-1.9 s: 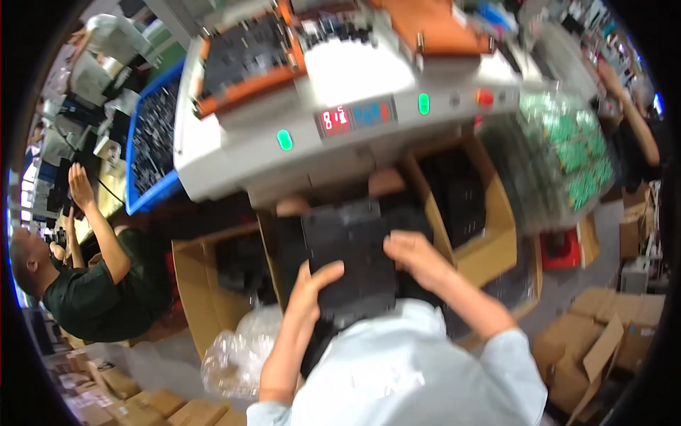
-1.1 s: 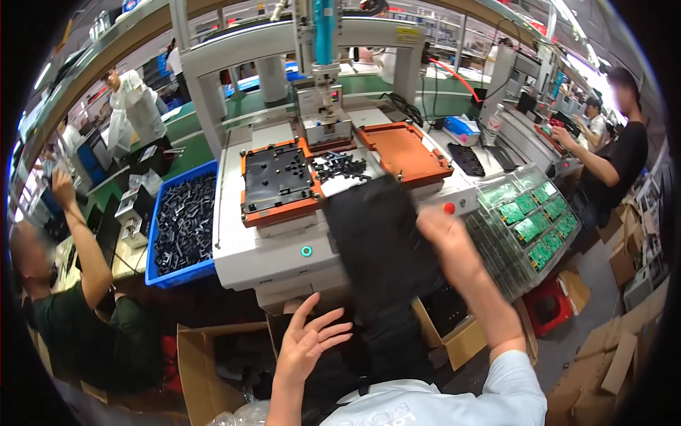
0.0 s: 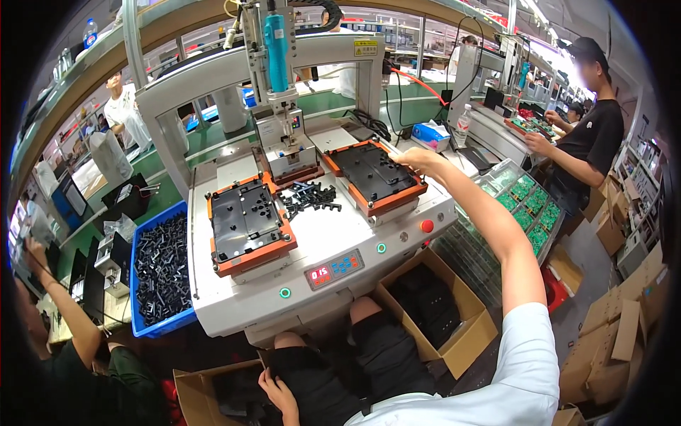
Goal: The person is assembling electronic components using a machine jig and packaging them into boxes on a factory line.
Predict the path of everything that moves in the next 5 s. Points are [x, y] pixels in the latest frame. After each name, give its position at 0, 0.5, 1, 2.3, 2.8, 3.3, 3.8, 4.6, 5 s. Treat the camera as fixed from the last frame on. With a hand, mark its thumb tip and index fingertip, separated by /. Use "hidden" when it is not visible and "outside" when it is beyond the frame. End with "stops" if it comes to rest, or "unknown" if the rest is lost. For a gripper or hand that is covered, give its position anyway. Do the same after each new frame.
right hand: [388, 157]/[399, 167] [378, 140]/[371, 138] [367, 141]/[369, 141] [416, 173]/[414, 173] [410, 172]/[413, 170] [415, 184]/[414, 176] [371, 266]/[380, 243] unknown

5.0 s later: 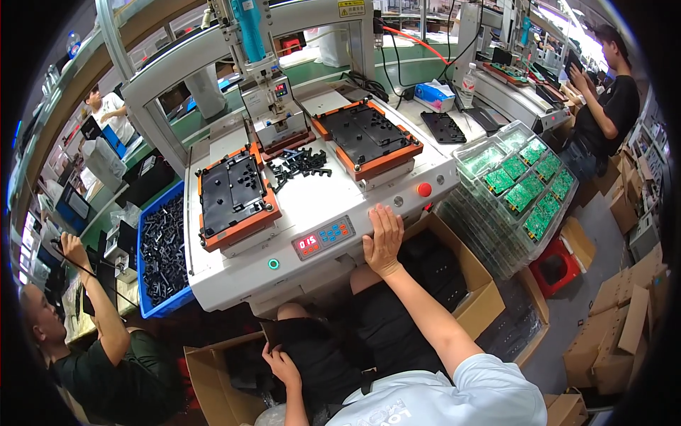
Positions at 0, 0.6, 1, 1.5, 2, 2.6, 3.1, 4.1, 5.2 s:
black ribbed plastic housing: [232, 193] [232, 193] [232, 193] [232, 193] [232, 193] [232, 193] [232, 189] [394, 131] [427, 151]

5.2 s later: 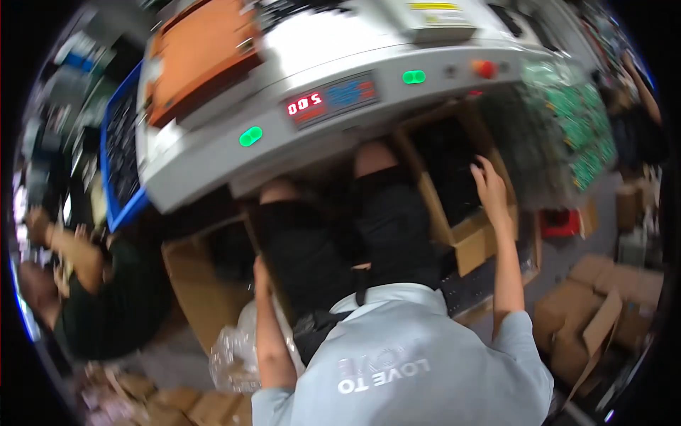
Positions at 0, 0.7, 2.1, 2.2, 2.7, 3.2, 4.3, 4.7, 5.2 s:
black ribbed plastic housing: hidden [272, 260] [291, 250] [297, 239] [290, 235] [284, 238] [315, 237] [319, 236] [325, 243]
small black plastic insert: hidden hidden hidden hidden hidden [373, 111] [348, 205] [351, 213] [352, 219]
left hand: [255, 263]/[264, 261] [281, 262]/[278, 266] [306, 254]/[344, 247] [277, 256]/[307, 237] [278, 260]/[276, 241] [283, 265]/[275, 242] [314, 262]/[299, 229] [294, 248]/[300, 227] [288, 246]/[310, 230]
right hand: [469, 165]/[475, 153] [476, 178]/[490, 169] [334, 233]/[322, 218] [338, 227]/[328, 210] [334, 13]/[341, 7] [333, 111]/[342, 105] [339, 211]/[334, 200] [359, 201]/[345, 197] [351, 214]/[347, 205]

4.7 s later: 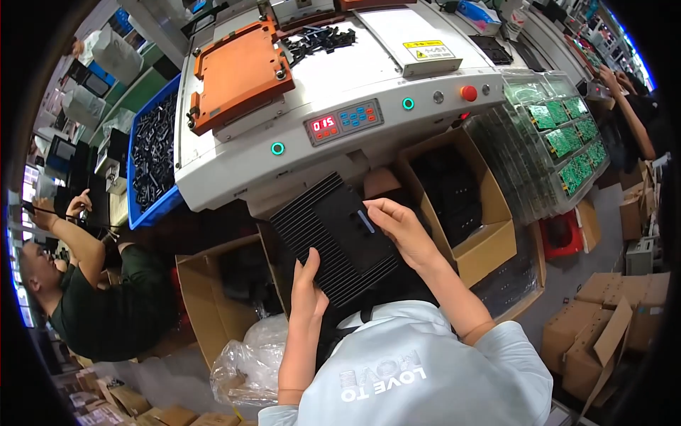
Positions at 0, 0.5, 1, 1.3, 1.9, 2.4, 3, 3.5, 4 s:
black ribbed plastic housing: [335, 241] [340, 248] [342, 254] [343, 255] [355, 258] [352, 258] [351, 256] [370, 272] [349, 255]
small black plastic insert: [365, 222] [365, 227] [369, 237] [371, 244] [380, 251] [385, 251] hidden hidden hidden
black cover plate with three icons: hidden hidden hidden hidden [457, 227] [458, 226] [391, 237] [389, 273] [372, 248]
left hand: [312, 249]/[318, 233] [307, 248]/[327, 238] [316, 248]/[323, 240] [318, 248]/[321, 237] [328, 248]/[336, 243] [331, 252]/[331, 238] [333, 249]/[331, 236] [340, 255]/[351, 249] [320, 249]/[326, 239]
right hand: [372, 211]/[360, 208] [364, 222]/[361, 216] [369, 246]/[367, 223] [416, 229]/[409, 211] [467, 229]/[467, 220] [467, 229]/[466, 220] [409, 229]/[400, 206] [369, 303]/[375, 283] [393, 250]/[404, 205]

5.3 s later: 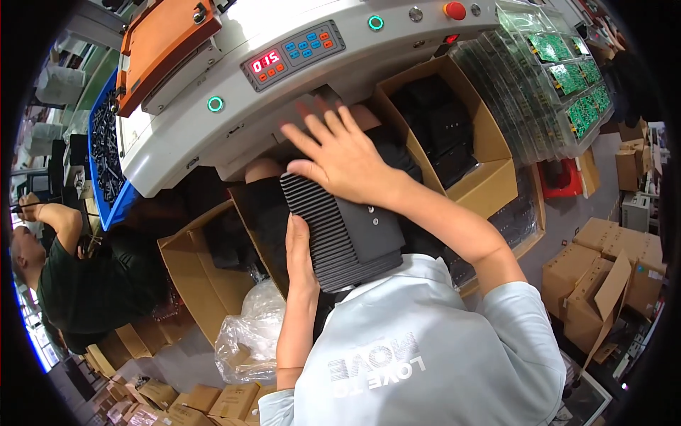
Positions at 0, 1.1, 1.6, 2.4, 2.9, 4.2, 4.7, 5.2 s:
black ribbed plastic housing: [340, 226] [335, 233] [314, 220] [412, 212] [403, 210] [444, 210] [430, 205] [421, 203]
black cover plate with three icons: [369, 218] [357, 230] [337, 217] [430, 209] [422, 209] [467, 213] [454, 211] [444, 207]
left hand: [292, 215]/[310, 199] [291, 216]/[315, 211] [287, 221]/[291, 203] [415, 203]/[391, 189] [404, 207]/[376, 184] [441, 208]/[415, 177] [433, 209]/[397, 171] [423, 207]/[388, 173]
right hand: [297, 177]/[290, 129] [391, 260]/[366, 263] [376, 219]/[366, 189] [446, 206]/[435, 207] [442, 181]/[437, 207] [513, 181]/[481, 203] [498, 174]/[486, 180] [465, 170]/[475, 148]

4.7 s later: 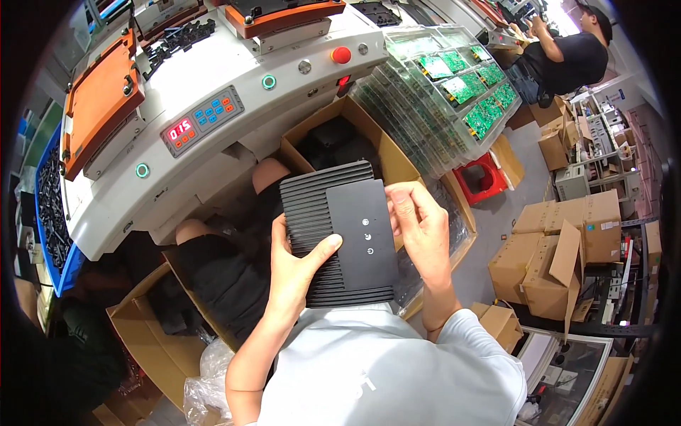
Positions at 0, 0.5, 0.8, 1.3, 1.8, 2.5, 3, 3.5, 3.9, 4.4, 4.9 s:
black ribbed plastic housing: [337, 235] [331, 236] [329, 240] [337, 245] [291, 249] [217, 307] [221, 317] [244, 323] [260, 325] [260, 324] [270, 322]
black cover plate with three icons: [361, 235] [353, 235] [352, 238] [361, 246] [304, 240] [229, 296] [228, 306] [247, 308] [264, 309] [265, 309] [272, 306]
left hand: [340, 238]/[305, 212] [333, 238]/[298, 215] [333, 244]/[296, 221] [341, 249]/[306, 225] [286, 244]/[270, 237] [216, 305]/[192, 302] [211, 317]/[180, 317] [209, 299]/[207, 295] [225, 310]/[227, 294] [224, 296]/[222, 292] [233, 294]/[231, 290]
right hand: [395, 192]/[387, 201] [366, 197]/[373, 175] [341, 192]/[351, 171] [377, 184]/[360, 178] [319, 215]/[305, 213] [226, 281]/[219, 269] [219, 291]/[212, 283] [229, 293]/[220, 290] [248, 294]/[241, 291] [246, 283]/[241, 290] [249, 291]/[253, 292]

